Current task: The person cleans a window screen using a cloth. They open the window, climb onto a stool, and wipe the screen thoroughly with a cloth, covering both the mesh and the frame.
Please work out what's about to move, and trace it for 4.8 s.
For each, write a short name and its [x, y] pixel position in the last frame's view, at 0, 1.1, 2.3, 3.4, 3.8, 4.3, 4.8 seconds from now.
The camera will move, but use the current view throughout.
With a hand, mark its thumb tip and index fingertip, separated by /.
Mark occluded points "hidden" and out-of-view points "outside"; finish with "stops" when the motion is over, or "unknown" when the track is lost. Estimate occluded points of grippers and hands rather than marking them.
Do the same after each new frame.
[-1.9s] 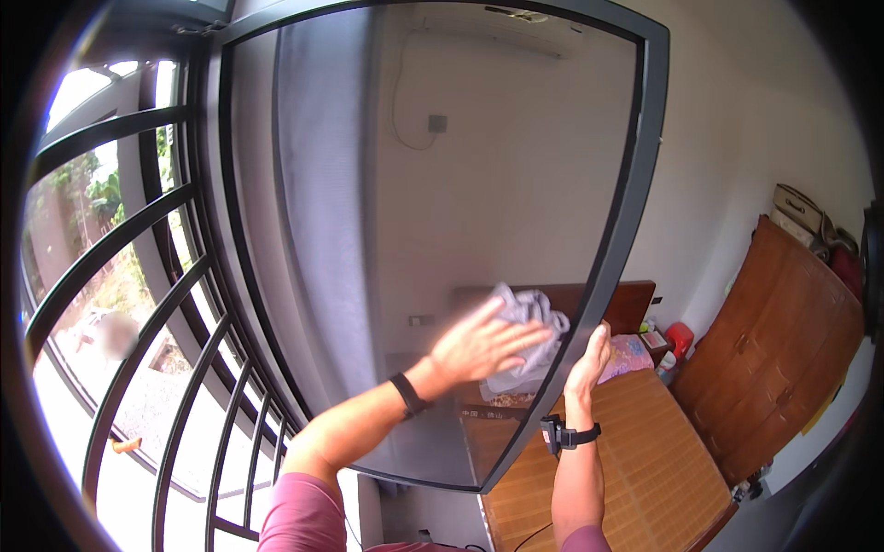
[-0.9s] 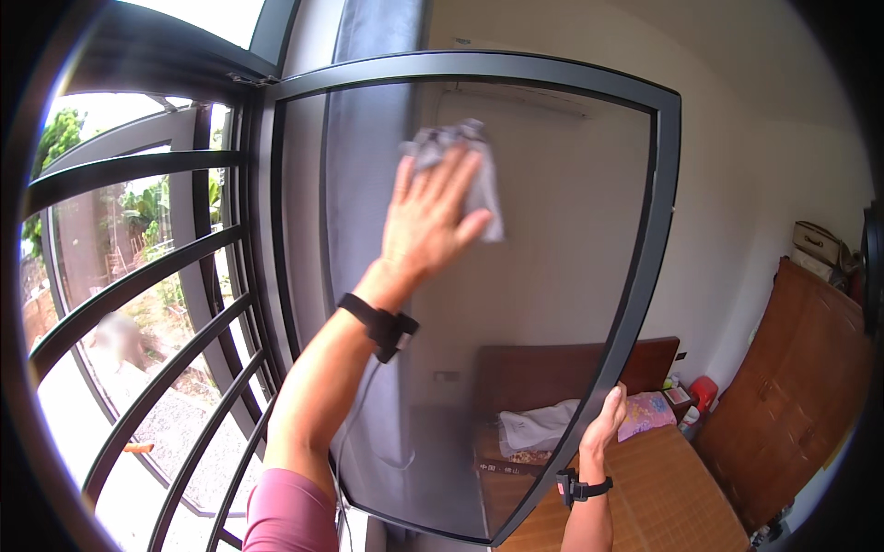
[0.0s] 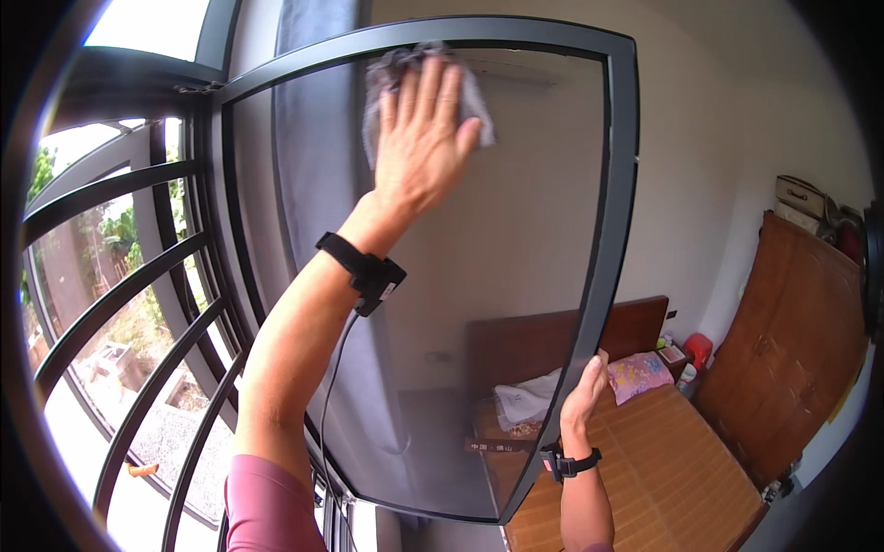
grey cleaning cloth: [425, 99] [268, 251] [439, 328] [411, 207] [348, 159] [277, 136] [326, 103]
dark-framed mesh window screen: [428, 255] [428, 271] [435, 278] [439, 260] [430, 265] [427, 254] [428, 252]
left hand: [469, 118]/[443, 63] [311, 272]/[279, 236] [469, 359]/[456, 314] [445, 253]/[431, 191] [393, 190]/[363, 139] [315, 145]/[288, 110] [365, 95]/[315, 74]
right hand: [599, 358]/[584, 348] [612, 358]/[601, 346] [614, 369]/[600, 354] [616, 361]/[600, 353] [611, 362]/[588, 362] [606, 358]/[585, 362] [599, 360]/[577, 365]

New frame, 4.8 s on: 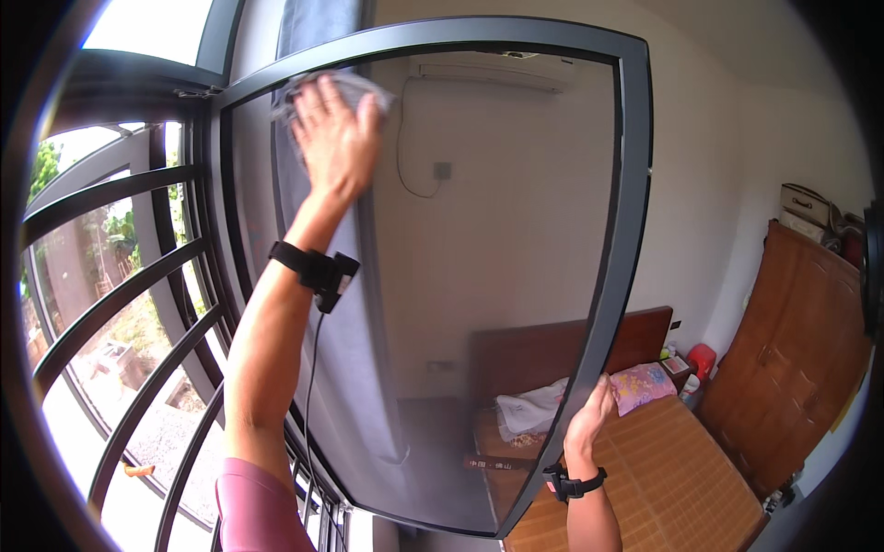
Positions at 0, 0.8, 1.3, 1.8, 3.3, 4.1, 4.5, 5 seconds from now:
grey cleaning cloth: [331, 108] [530, 409] [450, 292] [342, 298] [486, 404] [522, 418] [548, 291] [526, 447]
dark-framed mesh window screen: [435, 262] [441, 283] [453, 302] [445, 298] [433, 300] [460, 316] [469, 323] [458, 314]
left hand: [371, 100]/[321, 77] [539, 434]/[561, 402] [492, 338]/[483, 284] [389, 328]/[356, 286] [502, 426]/[508, 395] [535, 439]/[547, 412] [588, 324]/[590, 268] [526, 463]/[548, 443]
right hand: [607, 376]/[585, 380] [612, 375]/[591, 379] [625, 380]/[600, 381] [624, 378]/[602, 378] [636, 376]/[625, 360] [623, 382]/[602, 378] [624, 384]/[603, 379] [618, 379]/[595, 374]

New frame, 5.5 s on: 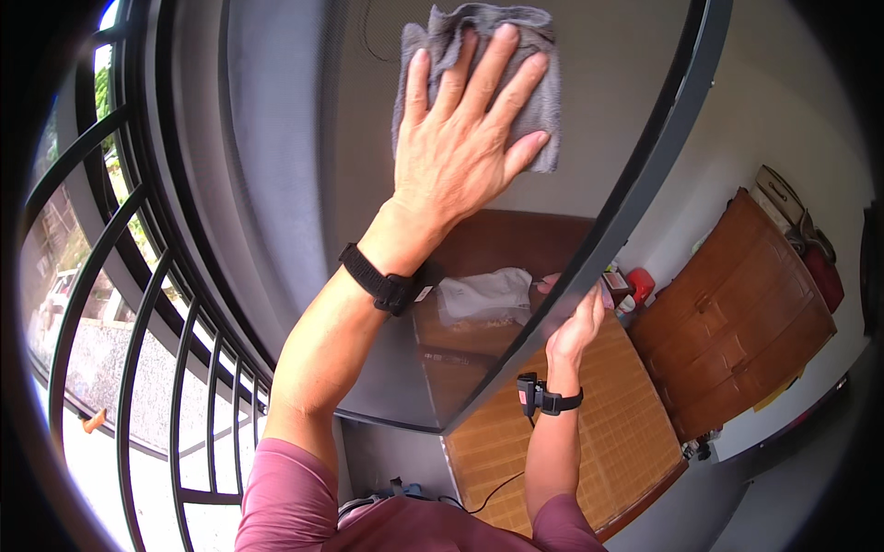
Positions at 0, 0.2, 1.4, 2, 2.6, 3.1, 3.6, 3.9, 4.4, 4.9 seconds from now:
grey cleaning cloth: [479, 86] [336, 99] [250, 289] [450, 345] [458, 366] [264, 312] [487, 368] [395, 333] [236, 262] outside
dark-framed mesh window screen: [428, 152] [424, 144] [395, 202] [399, 221] [382, 228] [382, 224] [381, 208] [393, 188] [390, 148] [407, 129]
left hand: [528, 139]/[525, 66] [387, 130]/[355, 68] [273, 287]/[241, 280] [461, 365]/[465, 340] [482, 373]/[459, 350] [286, 312]/[256, 306] [487, 383]/[500, 362] [414, 354]/[411, 328] [260, 270]/[231, 246] [215, 4]/outside
right hand: [596, 283]/[572, 273] [594, 286]/[570, 276] [609, 291]/[593, 276] [608, 295]/[595, 278] [607, 291]/[593, 276] [610, 292]/[596, 277] [609, 290]/[594, 277] [611, 289]/[596, 276] [611, 295]/[601, 270] [587, 296]/[572, 279]

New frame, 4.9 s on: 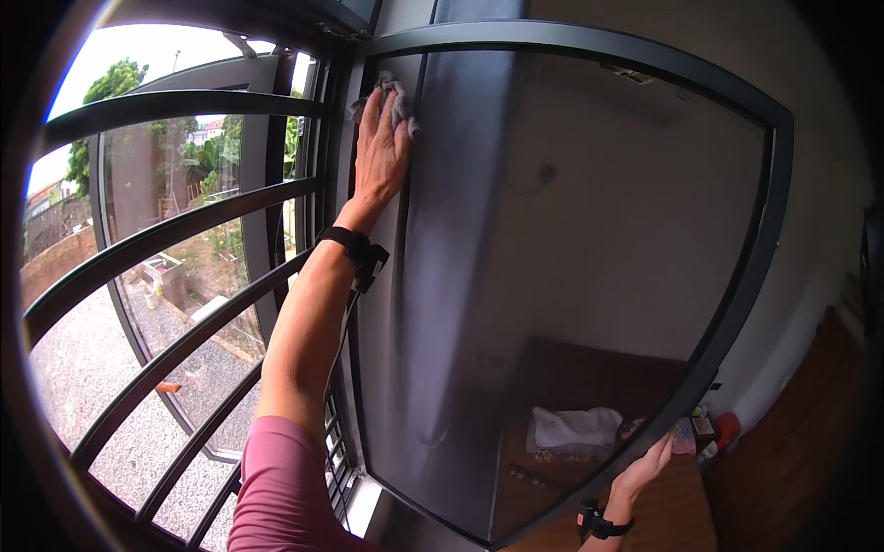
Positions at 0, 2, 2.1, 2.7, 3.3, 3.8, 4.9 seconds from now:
grey cleaning cloth: [384, 106] [696, 83] [711, 88] [739, 270] [746, 274] [723, 331] [628, 449]
dark-framed mesh window screen: [546, 276] [532, 270] [535, 271] [546, 270] [561, 276] [560, 294] [546, 323]
left hand: [403, 126]/[392, 96] [738, 111]/[736, 75] [752, 120]/[753, 85] [733, 326]/[757, 306] [726, 302]/[751, 276] [709, 376]/[737, 346] [616, 472]/[635, 455]
right hand: [667, 432]/[658, 417] [653, 426]/[637, 422] [653, 425]/[636, 421] [653, 428]/[639, 421] [668, 433]/[653, 427] [673, 435]/[660, 420] [671, 438]/[661, 419]

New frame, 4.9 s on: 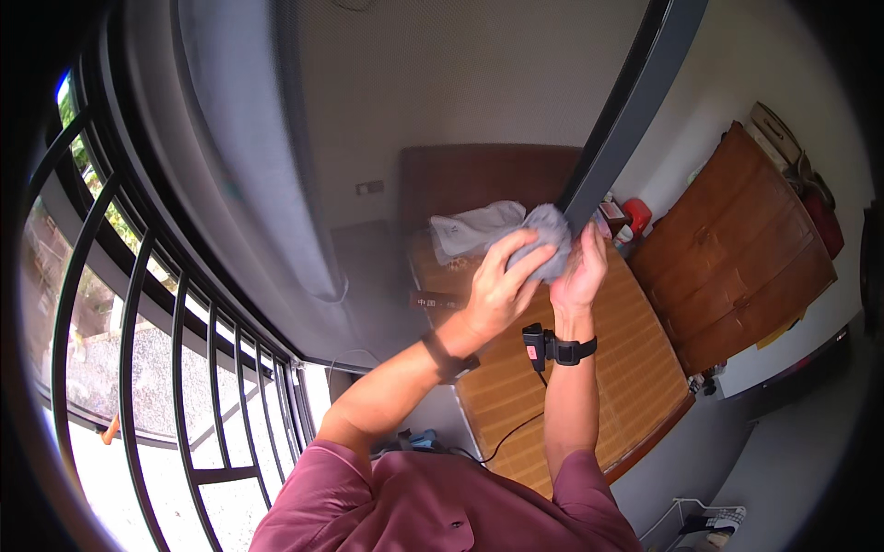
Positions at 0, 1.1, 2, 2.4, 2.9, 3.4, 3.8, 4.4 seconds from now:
grey cleaning cloth: [539, 241] [488, 280] [271, 255] [196, 246] [167, 149] [323, 299] [200, 210] [201, 230]
dark-framed mesh window screen: [387, 110] [367, 99] [369, 90] [363, 95] [363, 105] [365, 105] [358, 111] [360, 116]
left hand: [533, 272]/[550, 248] [475, 298]/[497, 274] unknown
right hand: [591, 223]/[571, 200] [606, 218]/[590, 195] [608, 221]/[595, 198] [611, 225]/[599, 199] [605, 231]/[591, 205] [603, 227]/[589, 201] [601, 230]/[589, 203] [605, 232]/[591, 208]

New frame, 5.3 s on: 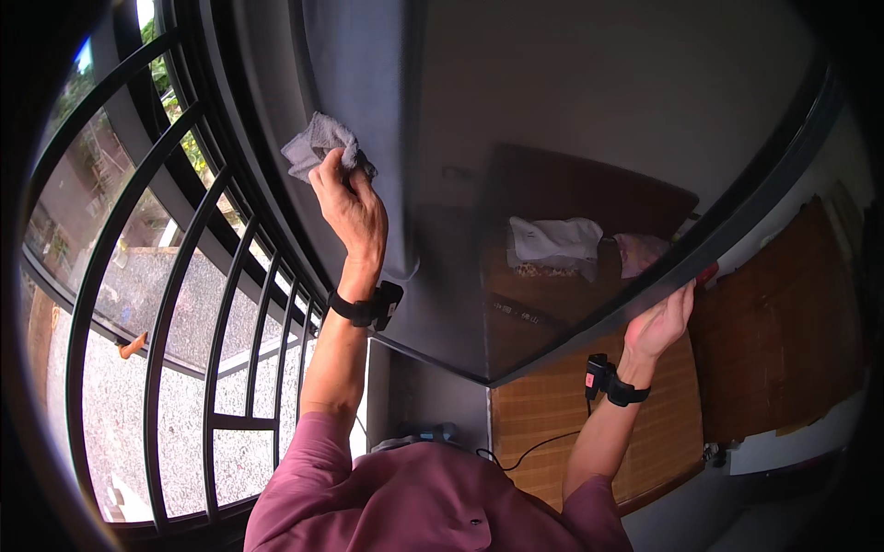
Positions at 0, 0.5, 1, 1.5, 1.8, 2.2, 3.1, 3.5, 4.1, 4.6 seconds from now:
grey cleaning cloth: [326, 149] [503, 299] [528, 321] [484, 207] [519, 345] [529, 177] [537, 312] [595, 294] [686, 152] [694, 216]
dark-framed mesh window screen: [504, 110] [510, 109] [505, 117] [513, 132] [512, 118] [521, 127] [534, 131] [532, 142] [526, 100] [521, 71]
left hand: [360, 175]/[354, 153] [500, 309]/[514, 294] [529, 338]/[540, 327] [507, 255]/[525, 237] [522, 355]/[533, 341] [536, 209]/[567, 189] [528, 325]/[550, 311] [582, 317]/[604, 301] [671, 181]/[696, 137] [674, 242]/[700, 218]
right hand: [685, 279]/[679, 251] [683, 270]/[675, 244] [682, 270]/[674, 246] [683, 277]/[673, 250] [683, 268]/[671, 246] [682, 272]/[669, 253] [682, 276]/[672, 255] [681, 277]/[669, 257] [678, 277]/[669, 261] [667, 271]/[662, 252]

